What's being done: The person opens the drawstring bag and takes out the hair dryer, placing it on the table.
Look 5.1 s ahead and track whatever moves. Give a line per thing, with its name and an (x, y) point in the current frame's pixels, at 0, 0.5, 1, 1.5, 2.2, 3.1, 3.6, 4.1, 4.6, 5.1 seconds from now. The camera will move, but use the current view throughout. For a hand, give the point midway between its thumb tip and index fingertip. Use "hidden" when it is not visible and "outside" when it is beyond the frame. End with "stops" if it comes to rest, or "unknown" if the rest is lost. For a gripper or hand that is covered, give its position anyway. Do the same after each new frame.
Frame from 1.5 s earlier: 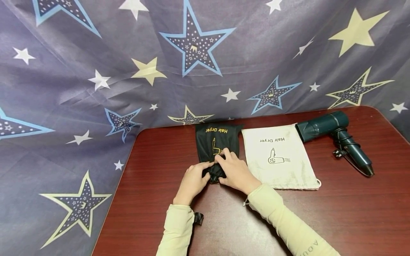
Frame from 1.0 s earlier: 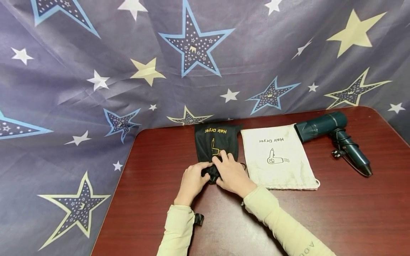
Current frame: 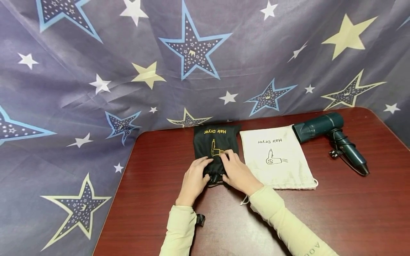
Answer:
left hand: (205, 166) (203, 166) (202, 167) (202, 167) (196, 167) (195, 168) (194, 170) stops
right hand: (216, 164) (217, 164) (217, 164) (219, 163) (221, 163) (226, 165) (228, 166) (227, 166) (227, 168) (226, 170)

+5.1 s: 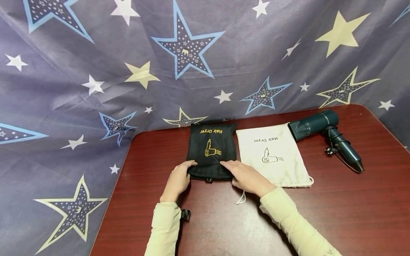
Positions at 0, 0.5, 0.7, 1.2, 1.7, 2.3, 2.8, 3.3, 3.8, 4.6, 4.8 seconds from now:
black drawstring bag: (212, 151) (212, 152) (212, 151) (212, 151) (212, 151) (210, 153) (209, 153) (207, 154) stops
left hand: (187, 168) (203, 162) (207, 161) (209, 164) (208, 164) (204, 166) (202, 167) (198, 168) stops
right hand: (222, 169) (217, 161) (216, 158) (215, 159) (214, 159) (212, 161) (211, 162) (210, 157) (213, 151) (216, 151) (216, 152)

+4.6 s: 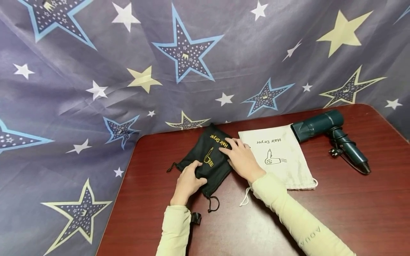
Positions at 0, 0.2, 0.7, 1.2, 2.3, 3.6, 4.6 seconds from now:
left hand: (199, 171) (198, 171) (197, 170) (197, 170) (180, 173) (181, 173) (175, 174)
right hand: (218, 153) (218, 154) (219, 157) (220, 159) (231, 147) (237, 152) (242, 152)

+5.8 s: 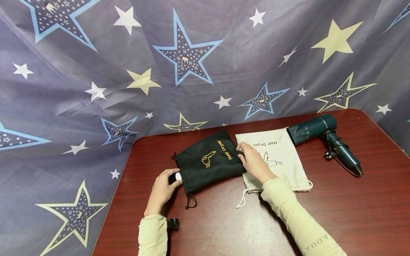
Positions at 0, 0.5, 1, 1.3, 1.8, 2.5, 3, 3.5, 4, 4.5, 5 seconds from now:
white hair dryer: (179, 176) (176, 176) (178, 176) (178, 177) (179, 176) (179, 177) (176, 178) (177, 177) (178, 178) (176, 180) (172, 182)
left hand: (176, 174) (170, 176) (179, 175) (178, 175) (176, 175) (168, 177) (166, 178) (174, 177) (173, 176) (165, 178) (159, 178)

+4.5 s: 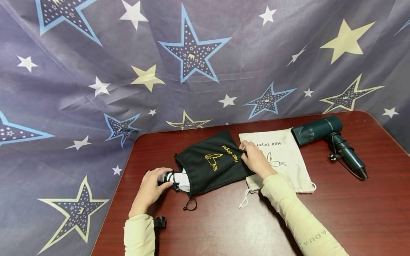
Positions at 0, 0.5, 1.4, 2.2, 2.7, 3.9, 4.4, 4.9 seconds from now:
white hair dryer: (179, 178) (174, 180) (166, 186) (164, 183) (164, 181) (162, 176) (162, 174) (160, 172)
left hand: (168, 176) (162, 176) (152, 182) (148, 182) (147, 181) (149, 178) stops
right hand: (237, 152) (237, 152) (239, 149) (239, 148) (235, 148) (212, 172) stops

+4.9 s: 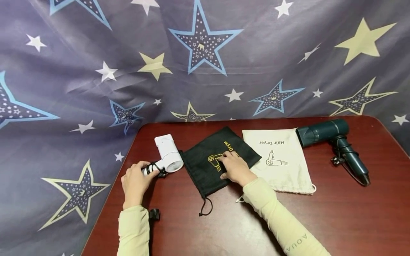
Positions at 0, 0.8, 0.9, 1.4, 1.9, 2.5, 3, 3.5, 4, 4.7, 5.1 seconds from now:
left hand: (150, 167) (151, 163) (157, 161) (195, 169) (198, 173) (194, 170) (194, 168) (196, 174) (199, 178) (198, 178) (183, 165)
right hand: (214, 167) (205, 165) (204, 166) (205, 168) (207, 168) (210, 167) (211, 168) (214, 167) (214, 166) (213, 165) (202, 166)

